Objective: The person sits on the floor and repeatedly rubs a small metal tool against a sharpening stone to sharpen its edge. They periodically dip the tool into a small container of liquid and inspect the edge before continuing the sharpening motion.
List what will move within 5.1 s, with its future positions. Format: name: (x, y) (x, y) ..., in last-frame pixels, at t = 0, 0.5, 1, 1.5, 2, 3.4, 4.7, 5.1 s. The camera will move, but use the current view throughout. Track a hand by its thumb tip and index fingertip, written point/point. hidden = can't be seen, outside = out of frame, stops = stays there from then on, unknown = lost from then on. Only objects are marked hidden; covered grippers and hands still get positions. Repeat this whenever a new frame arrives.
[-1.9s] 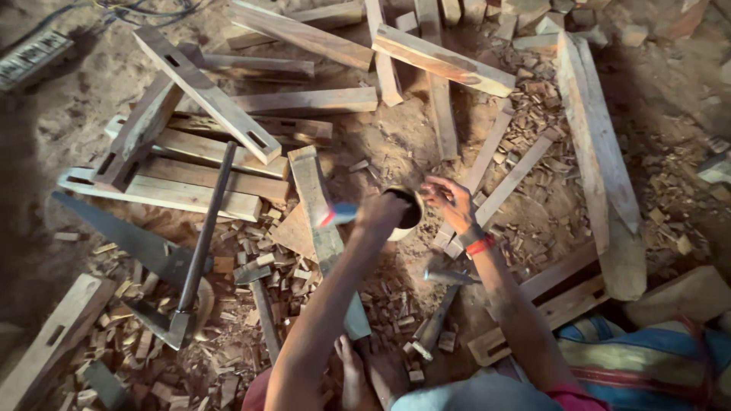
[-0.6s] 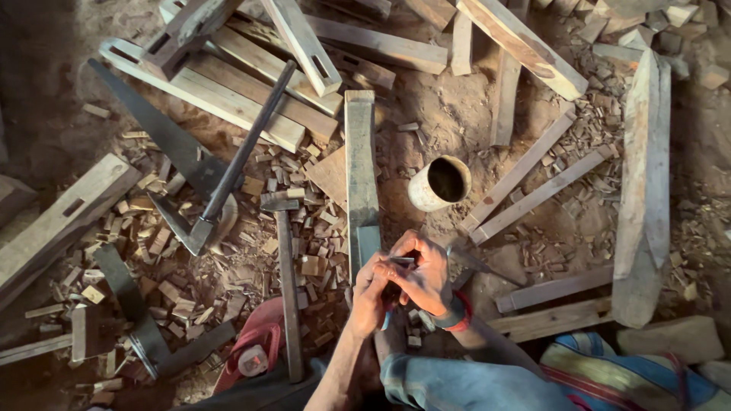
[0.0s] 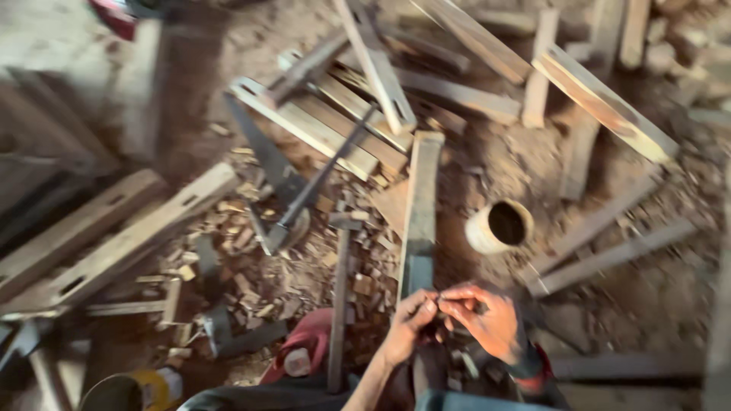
left hand: (431, 299)/(445, 303) (426, 306)/(438, 306) (429, 310)/(438, 310) (430, 308)/(438, 317) (432, 307)/(432, 323) (427, 304)/(431, 320) (433, 307)/(431, 325) (424, 315)/(431, 318)
right hand: (448, 304)/(448, 293) (436, 287)/(429, 283) (444, 286)/(439, 296) (443, 304)/(438, 300) (447, 303)/(444, 299) (444, 294)/(439, 294) (446, 301)/(442, 300) (445, 306)/(444, 304)

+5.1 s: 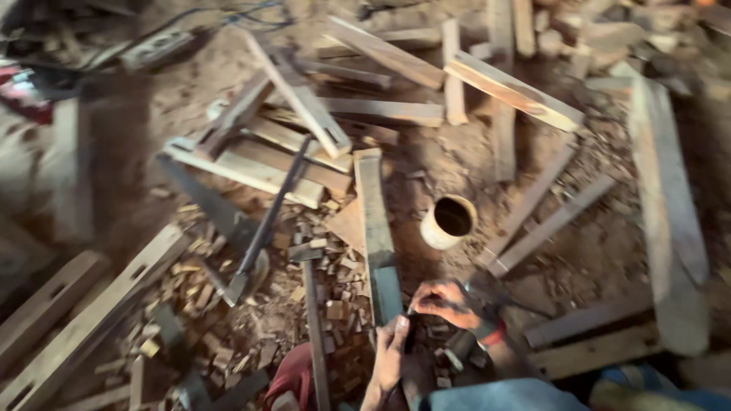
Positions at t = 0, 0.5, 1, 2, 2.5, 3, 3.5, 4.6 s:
chisel with blue and red handle: (405, 340) (407, 342) (413, 348) (332, 324) (327, 321) (332, 341) (339, 360) (330, 310)
left hand: (404, 324)/(413, 325) (393, 320)/(420, 330) (400, 323)/(426, 334) (375, 322)/(376, 300) (369, 319)/(372, 305) (369, 322)/(371, 307) (372, 332)/(373, 309) (369, 308)/(369, 293)
right hand: (419, 310)/(418, 308) (429, 311)/(422, 304) (431, 330)/(426, 316) (389, 351)/(387, 319) (379, 344)/(381, 305) (383, 358)/(385, 318) (385, 363)/(383, 313) (378, 343)/(383, 294)

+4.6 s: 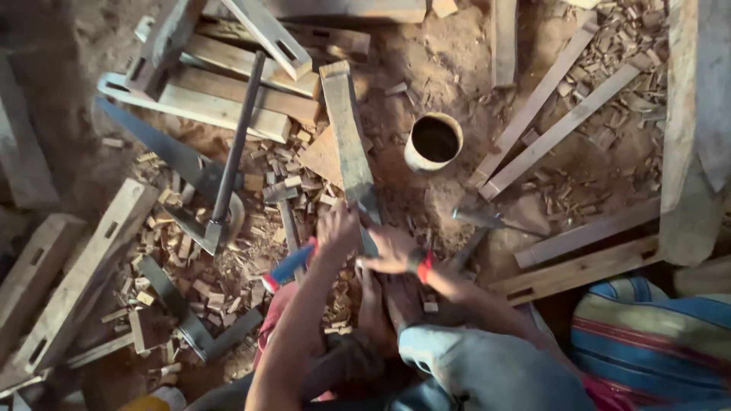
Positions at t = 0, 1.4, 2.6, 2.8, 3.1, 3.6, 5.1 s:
chisel with blue and red handle: (316, 244) (321, 240) (323, 253) (331, 270) (319, 236) (322, 249) (330, 295)
left hand: (357, 237)/(357, 222) (363, 236)/(363, 226) (365, 239)/(365, 223) (367, 248)/(369, 230) (364, 234)/(363, 224) (360, 241)/(360, 226) (361, 255)/(361, 236)
right hand: (365, 272)/(368, 224) (371, 275)/(376, 239) (369, 277)/(374, 235) (373, 286)/(377, 239) (372, 271)/(377, 241) (369, 276)/(373, 236) (369, 292)/(369, 244)

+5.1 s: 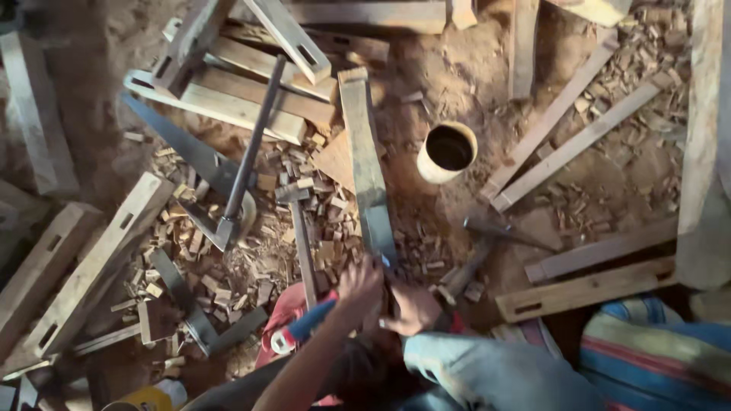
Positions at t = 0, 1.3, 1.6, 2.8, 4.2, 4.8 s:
chisel with blue and red handle: (336, 299) (338, 296) (327, 242) (328, 257) (322, 246) (336, 294)
left hand: (369, 261)/(370, 242) (371, 258)/(373, 243) (367, 241)/(367, 231) (365, 241)/(365, 228) (363, 244)/(362, 234) (368, 267)/(375, 243)
right hand: (375, 298)/(378, 250) (378, 296)/(384, 241) (372, 276)/(381, 245) (371, 280)/(382, 239) (373, 281)/(373, 234) (376, 300)/(381, 252)

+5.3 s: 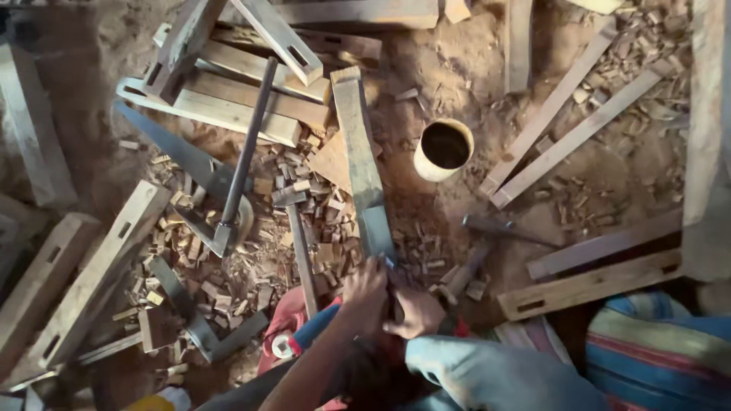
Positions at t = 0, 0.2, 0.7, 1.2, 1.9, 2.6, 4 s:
chisel with blue and red handle: (340, 304) (327, 249) (328, 254) (334, 274) (331, 258) (340, 310) (377, 261)
left hand: (374, 263)/(376, 244) (367, 244)/(367, 230) (368, 243)/(366, 238) (375, 257)/(375, 238) (368, 243)/(368, 221) (375, 267)/(376, 250) (365, 245)/(393, 251)
right hand: (374, 295)/(377, 248) (374, 279)/(378, 236) (376, 282)/(378, 250) (378, 280)/(377, 245) (371, 281)/(373, 242) (384, 310)/(384, 252) (395, 230)/(379, 226)

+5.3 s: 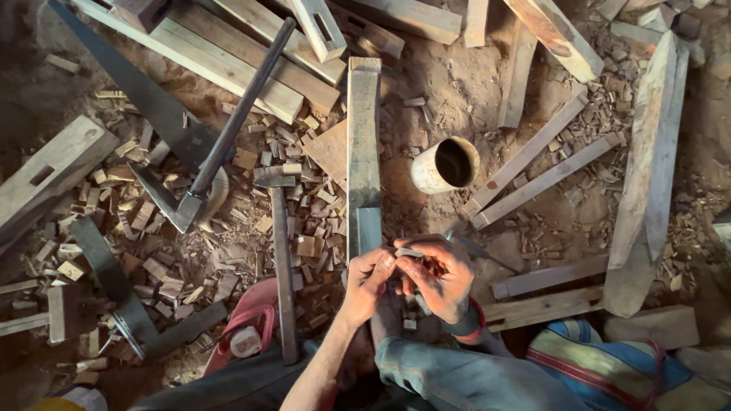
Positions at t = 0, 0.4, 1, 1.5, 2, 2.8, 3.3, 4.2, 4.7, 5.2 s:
chisel with blue and red handle: (395, 277) (398, 281) (313, 264) (297, 252) (293, 239) (297, 263) (297, 234) (300, 229) (300, 242) (302, 277)
left hand: (390, 259)/(405, 271) (392, 261)/(406, 274) (368, 238)/(363, 223) (342, 241)/(342, 229) (341, 252)/(336, 232) (337, 252)/(340, 244) (342, 241)/(339, 230) (339, 232)/(340, 226) (339, 241)/(340, 234) (339, 262)/(345, 251)
right hand: (408, 263)/(410, 247) (409, 263)/(415, 250) (414, 217)/(420, 204) (358, 258)/(359, 231) (345, 273)/(352, 244) (347, 291)/(352, 237) (346, 279)/(350, 228) (351, 271)/(356, 225) (350, 278)/(359, 222) (353, 290)/(359, 237)

